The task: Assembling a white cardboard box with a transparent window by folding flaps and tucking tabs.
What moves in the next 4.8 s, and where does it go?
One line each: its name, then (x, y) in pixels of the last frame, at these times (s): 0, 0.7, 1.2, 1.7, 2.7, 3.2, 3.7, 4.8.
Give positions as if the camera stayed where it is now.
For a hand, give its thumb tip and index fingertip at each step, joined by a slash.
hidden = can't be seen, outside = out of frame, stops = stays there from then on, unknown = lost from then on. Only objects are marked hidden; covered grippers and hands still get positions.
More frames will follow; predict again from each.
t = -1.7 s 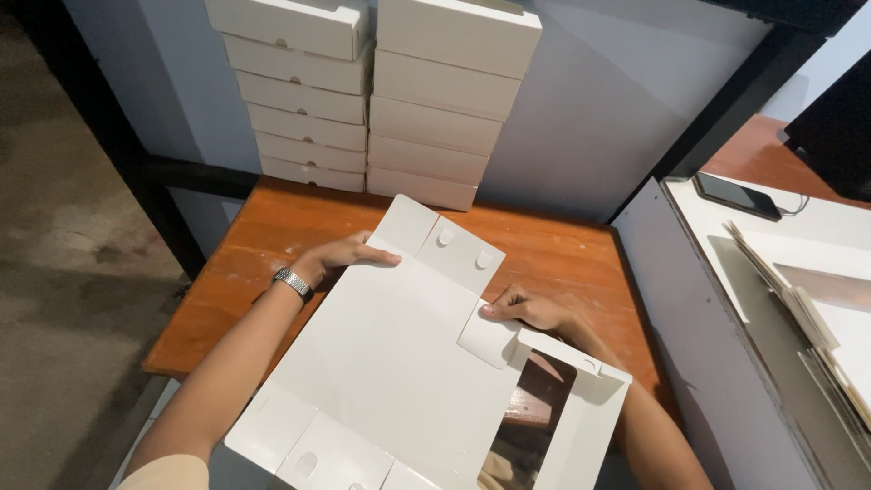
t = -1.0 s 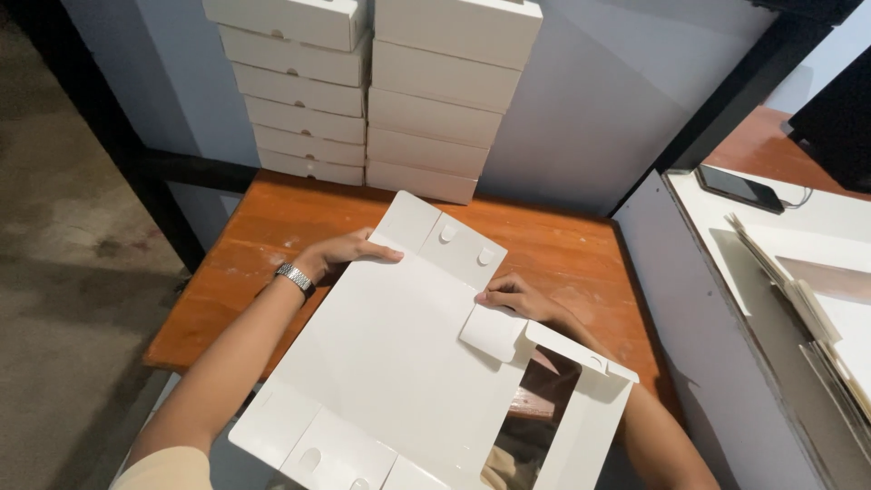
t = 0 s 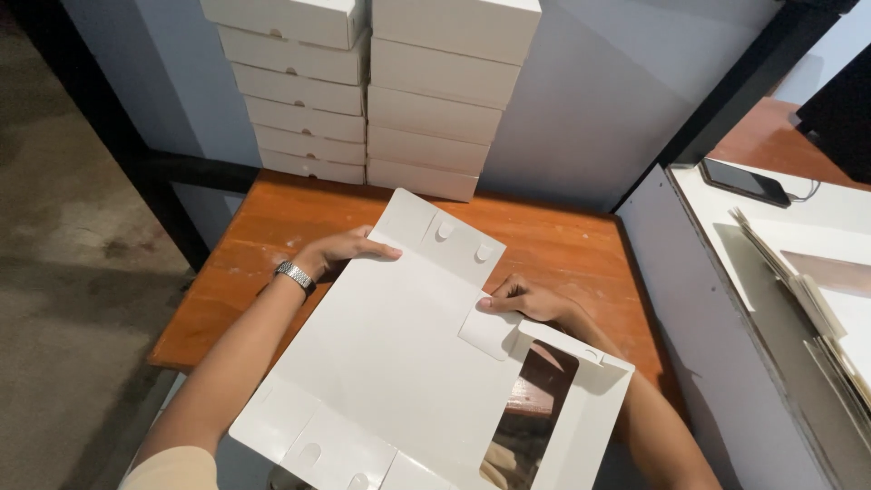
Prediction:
right hand: (479, 302)/(506, 322) (494, 301)/(525, 323) (497, 305)/(536, 323) (497, 303)/(540, 321) (490, 293)/(513, 317) (480, 293)/(499, 316) (476, 300)/(492, 319) (487, 302)/(518, 321)

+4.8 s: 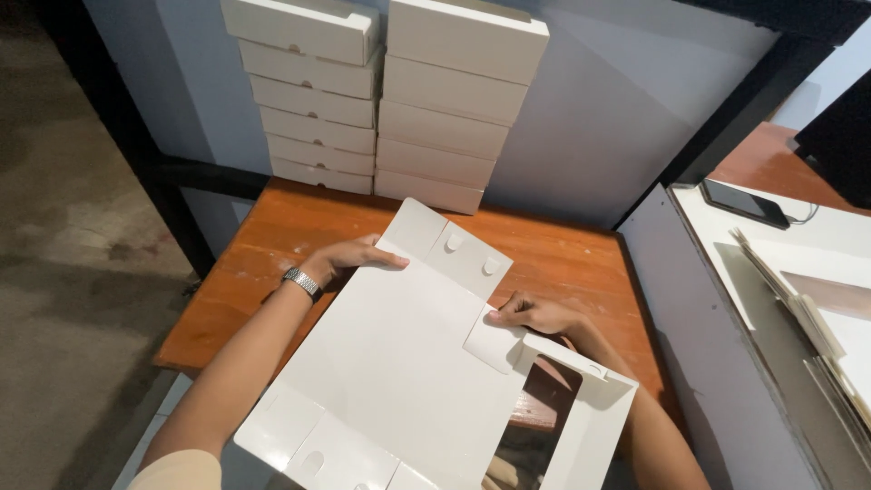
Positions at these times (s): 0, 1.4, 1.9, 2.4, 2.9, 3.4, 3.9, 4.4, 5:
white cardboard box blank with window: (429, 387) (425, 386) (430, 385) (430, 398) (447, 382) (438, 393) (439, 394) (445, 396) (447, 400)
left hand: (412, 269)/(406, 265) (406, 265)/(413, 256) (412, 261)/(412, 256) (413, 289)/(405, 279) (405, 253)/(395, 263) (421, 286)/(415, 272) (425, 286)/(418, 274) (430, 281)/(421, 272) (433, 280)/(423, 281)
right hand: (490, 315)/(520, 336) (497, 291)/(515, 324) (480, 294)/(472, 289) (460, 315)/(483, 335) (445, 277)/(478, 299) (439, 283)/(457, 308) (437, 278)/(450, 300) (439, 276)/(444, 291) (438, 278)/(443, 291)

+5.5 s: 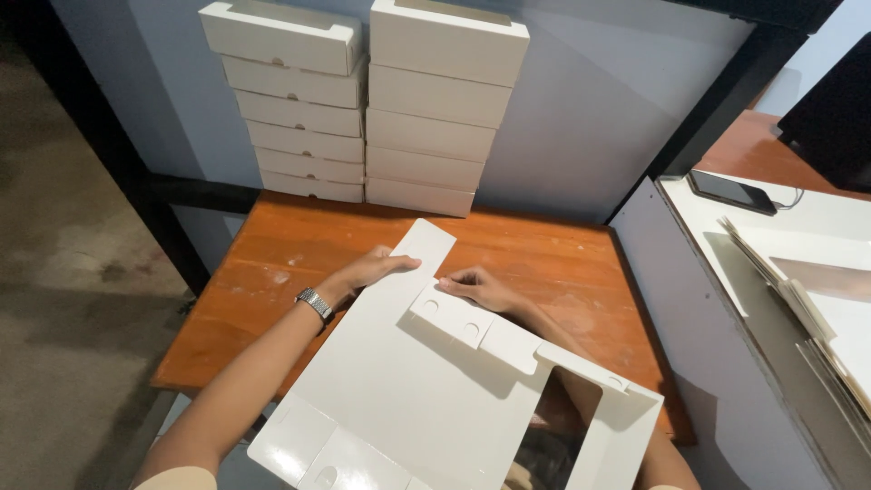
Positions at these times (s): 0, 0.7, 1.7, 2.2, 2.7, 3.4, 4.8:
white cardboard box blank with window: (448, 404) (445, 405) (440, 397) (439, 396) (439, 398) (433, 405) (460, 382)
left hand: (412, 267)/(403, 279) (416, 267)/(407, 280) (410, 267)/(404, 264) (405, 266)/(397, 262) (393, 262)/(401, 253) (381, 278)/(403, 265) (366, 279)/(351, 294)
right hand: (436, 287)/(445, 306) (439, 288)/(464, 311) (458, 308)/(495, 323) (461, 304)/(496, 321) (459, 305)/(495, 322) (456, 319)/(479, 331) (551, 289)/(546, 284)

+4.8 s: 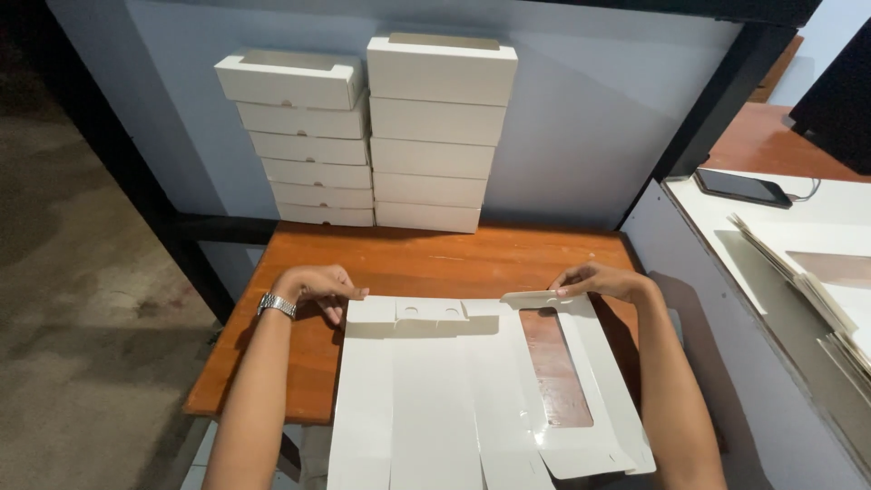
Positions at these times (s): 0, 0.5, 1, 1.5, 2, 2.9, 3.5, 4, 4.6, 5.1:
white cardboard box blank with window: (470, 393) (470, 395) (467, 394) (471, 393) (466, 392) (462, 386) (461, 378) (459, 387) (490, 324) (451, 368)
left hand: (372, 297)/(360, 313) (374, 298)/(365, 312) (383, 299)/(377, 305) (387, 300)/(379, 306) (395, 297)/(390, 299) (400, 285)/(391, 299) (391, 281)/(387, 288) (397, 318)/(402, 317) (395, 308)/(403, 287) (366, 222)/(382, 254)
right hand: (554, 296)/(550, 291) (552, 295)/(552, 294) (554, 296)/(551, 295) (552, 299)/(549, 297) (547, 305)/(541, 298) (553, 293)/(550, 291) (577, 303)/(576, 292) (527, 261)/(521, 247) (630, 296)/(611, 243) (538, 231)/(504, 229)

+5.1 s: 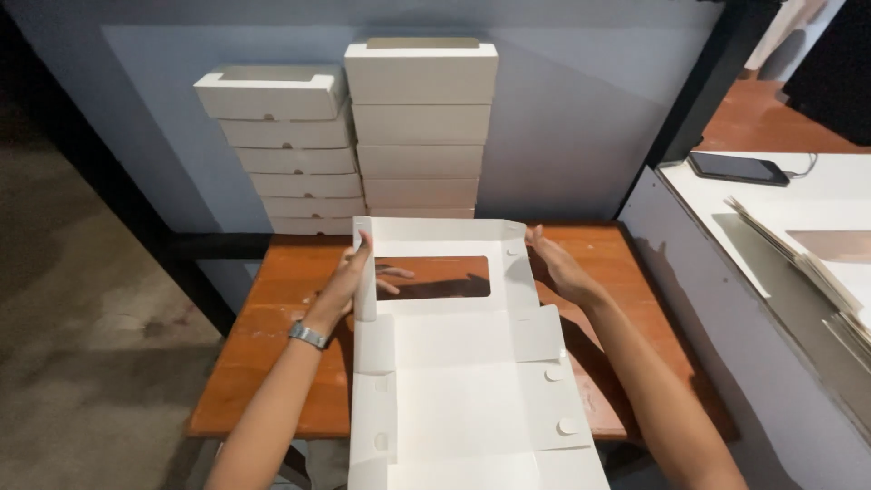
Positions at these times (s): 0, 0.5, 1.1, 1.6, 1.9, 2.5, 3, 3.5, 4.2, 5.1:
white cardboard box blank with window: (456, 367) (457, 375) (455, 390) (456, 390) (450, 381) (448, 382) (446, 384) (448, 384) (445, 380) (446, 375)
left hand: (361, 228)/(380, 258) (377, 233)/(384, 259) (395, 245)/(399, 270) (395, 246)/(399, 269) (384, 239)/(388, 261) (385, 239)/(389, 262) (386, 242)/(390, 265) (387, 242)/(394, 265) (382, 237)/(389, 261) (374, 233)/(380, 257)
right hand: (534, 225)/(500, 225) (520, 237)/(503, 236) (499, 249)/(512, 279) (511, 252)/(515, 277) (509, 253)/(513, 271) (500, 251)/(513, 268) (499, 262)/(513, 276) (507, 248)/(509, 259) (498, 256)/(512, 275) (498, 264)/(487, 266)

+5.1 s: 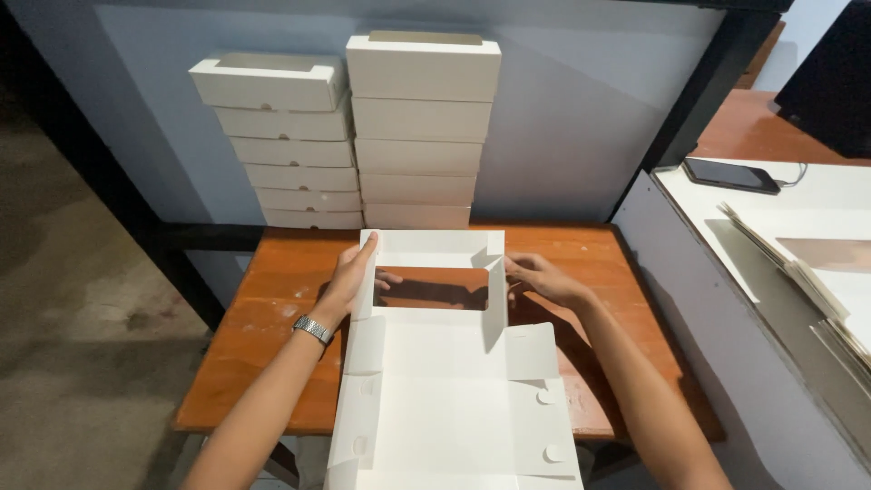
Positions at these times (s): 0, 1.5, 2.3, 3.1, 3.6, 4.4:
white cardboard box blank with window: (444, 374) (451, 376) (443, 353) (453, 350) stops
right hand: (499, 264)/(487, 266) (496, 243)/(511, 273) (500, 261)/(502, 278) (498, 249)/(510, 276) (495, 262)/(513, 288) (492, 273)/(497, 285)

